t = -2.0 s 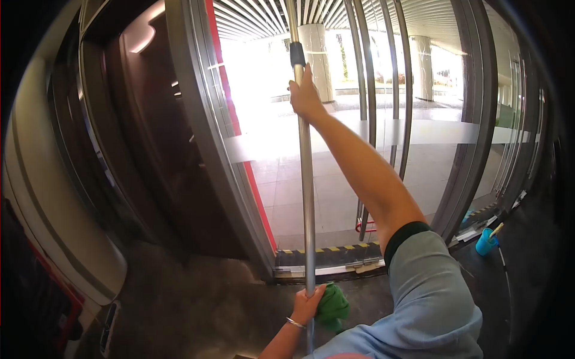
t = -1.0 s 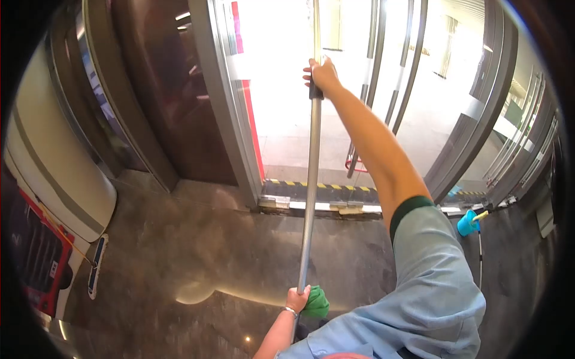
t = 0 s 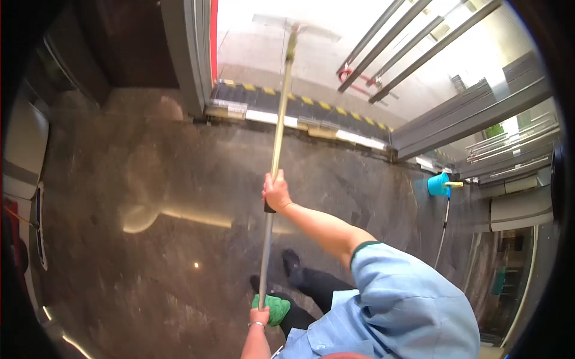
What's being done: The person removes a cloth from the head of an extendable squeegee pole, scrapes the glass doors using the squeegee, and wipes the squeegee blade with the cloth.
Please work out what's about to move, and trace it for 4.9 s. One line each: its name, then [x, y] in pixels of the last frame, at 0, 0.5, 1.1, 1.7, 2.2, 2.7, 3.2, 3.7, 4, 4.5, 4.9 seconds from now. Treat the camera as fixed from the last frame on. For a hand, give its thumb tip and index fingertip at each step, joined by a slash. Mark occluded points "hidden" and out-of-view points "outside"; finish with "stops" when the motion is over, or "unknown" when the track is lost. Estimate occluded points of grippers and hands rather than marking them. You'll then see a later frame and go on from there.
extendable squeegee pole: [270, 206] [261, 242] hidden hidden hidden hidden [286, 137] [261, 266] [270, 258] [285, 275] [286, 238]
green cloth: [273, 309] [249, 343] [339, 272] [448, 162] [401, 166] [363, 181] [281, 282] [290, 253] [300, 219] [355, 233] [463, 94]
left hand: [269, 306]/[264, 310] [250, 341]/[246, 344] [337, 246]/[317, 262] [446, 121]/[436, 136] [393, 124]/[382, 146] [354, 140]/[343, 161] [270, 279]/[263, 281] outside [286, 275]/[275, 263] [319, 282]/[304, 265] [296, 290]/[276, 283]
right hand: [269, 174]/[271, 178] [259, 215]/[263, 215] unknown

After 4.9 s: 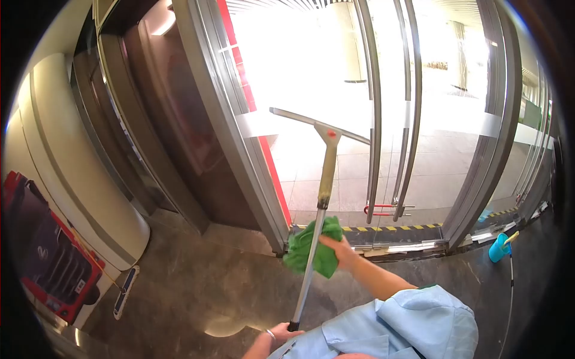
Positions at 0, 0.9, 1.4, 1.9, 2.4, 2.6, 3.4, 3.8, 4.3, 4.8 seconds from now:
extendable squeegee pole: [299, 310] [323, 254] [302, 266] [288, 237] [316, 248] [312, 273] [328, 191] [347, 27] outside outside
green cloth: [314, 249] [285, 204] [306, 207] [342, 294] [321, 285] [333, 242] [348, 255] [366, 205] [396, 192] [413, 171]
left hand: [300, 334]/[294, 332] [327, 265]/[320, 269] [306, 277]/[299, 282] [297, 252]/[289, 253] [295, 295]/[284, 266] [307, 314]/[306, 312] [347, 256]/[344, 259] [375, 211]/[369, 214] [390, 167]/[385, 180] [405, 142]/[402, 156]
right hand: [322, 237]/[316, 233] [295, 200]/[293, 193] [307, 205]/[306, 201] [336, 298]/[332, 282] [305, 271]/[306, 266] [315, 226]/[320, 225] [336, 225]/[327, 210] [350, 65]/[346, 64] [362, 25]/[367, 13] [366, 8]/outside

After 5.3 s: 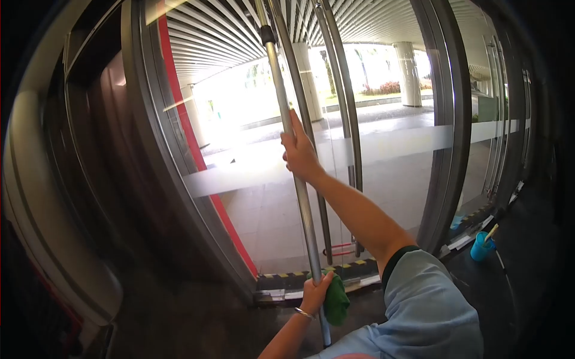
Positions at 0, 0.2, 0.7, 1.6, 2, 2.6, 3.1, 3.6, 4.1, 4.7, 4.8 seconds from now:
extendable squeegee pole: [268, 38] [274, 70] [285, 111] [255, 105] [219, 167] [255, 186] [266, 151] [270, 163] [282, 197] [292, 166] [294, 165]
green cloth: [335, 299] [335, 337] [340, 358] outside outside [316, 294] [324, 272] [320, 278] [324, 311] [320, 264] [324, 259]
left hand: [330, 273]/[325, 287] [333, 314]/[328, 326] [338, 348]/[332, 357] [326, 352]/outside outside [312, 297]/[312, 307] [315, 254]/[315, 266] [313, 261]/[312, 272] [319, 293]/[319, 302] [320, 252]/[318, 261] [321, 244]/[319, 254]
right hand: [284, 139]/[293, 116] [292, 192]/[302, 163] [305, 248]/[315, 219] [280, 258]/[291, 225] [204, 231]/[223, 186] [241, 158]/[244, 160] [254, 123]/[260, 127] [258, 135]/[263, 139] [267, 167]/[273, 170] [281, 136]/[285, 140] [282, 135]/[286, 139]

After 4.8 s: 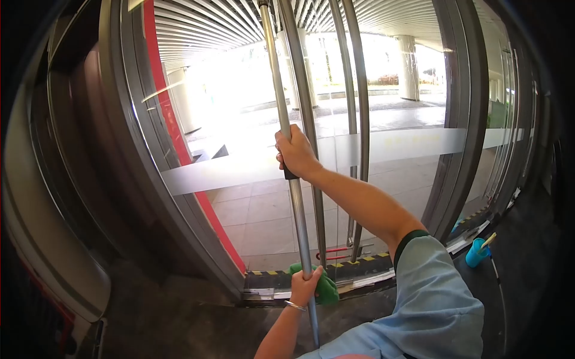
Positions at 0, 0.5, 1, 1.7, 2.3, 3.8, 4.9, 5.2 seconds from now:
extendable squeegee pole: [291, 173] [301, 204] [315, 286] [330, 350] outside outside outside outside
green cloth: [323, 286] [328, 300] [333, 353] outside outside outside [292, 354] outside
left hand: [320, 268]/[316, 279] [324, 282]/[322, 292] [331, 340]/[329, 344] outside outside outside outside outside
right hand: [277, 134]/[282, 139] [290, 171]/[293, 174] [304, 265]/[307, 264] [321, 333]/[323, 333] [326, 349]/[327, 350] outside [306, 355]/[293, 338] outside/[267, 358]

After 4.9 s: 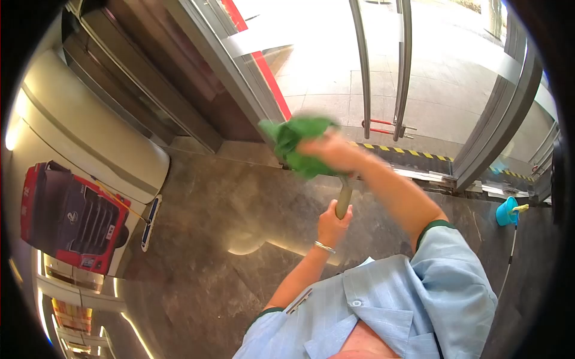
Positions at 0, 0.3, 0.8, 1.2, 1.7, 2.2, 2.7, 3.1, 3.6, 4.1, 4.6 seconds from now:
extendable squeegee pole: [344, 197] [326, 220] [327, 212] [321, 206] [287, 199] [305, 204] [358, 180] [386, 248] [456, 203] [495, 147] hidden
green cloth: [301, 146] [295, 180] [311, 169] [334, 162] [378, 210] [354, 181] [313, 272] [437, 213] [492, 190] [495, 198] [503, 167]
left hand: [349, 206]/[339, 212] [336, 214]/[327, 214] [333, 218]/[326, 222] [329, 213]/[322, 218] [297, 206]/[288, 216] [311, 214]/[301, 220] [368, 207]/[356, 190] [355, 280]/[357, 257] [454, 233]/[448, 232] [496, 187]/[490, 189] [505, 165]/[499, 168]
right hand: [310, 145]/[306, 134] [279, 157]/[281, 152] [306, 151]/[310, 148] [332, 146]/[340, 144] [375, 189]/[380, 189] [370, 162]/[367, 163] [312, 269]/[309, 253] [440, 196]/[436, 186] [490, 203]/[486, 191] [511, 172]/[502, 155] unknown

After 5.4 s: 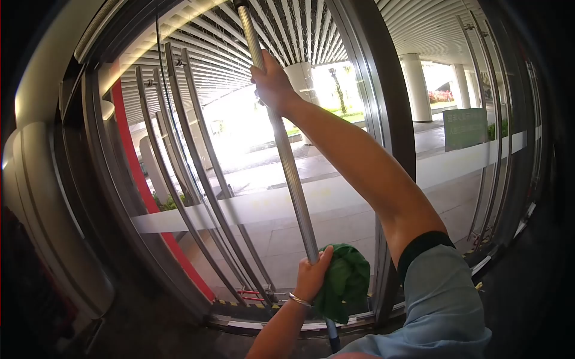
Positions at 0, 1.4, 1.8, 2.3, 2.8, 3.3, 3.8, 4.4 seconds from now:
extendable squeegee pole: [252, 40] [251, 35] [308, 10] [314, 15] [310, 35] [314, 62] [328, 180] [360, 330]
green cloth: [342, 282] outside [383, 314] [390, 272] [372, 257] [370, 323] [351, 353] outside
left hand: [329, 249]/[329, 265] [333, 345]/[327, 356] [377, 290]/[370, 304] [381, 248]/[377, 262] [362, 232]/[362, 246] [363, 304]/[357, 317] [346, 340]/[340, 351] outside
right hand: [254, 70]/[262, 51] [262, 151]/[286, 113] [309, 48]/[318, 30] [309, 40]/[316, 25] [310, 67]/[318, 48] [306, 66]/[318, 50] [321, 187]/[334, 164] [357, 341]/[367, 324]

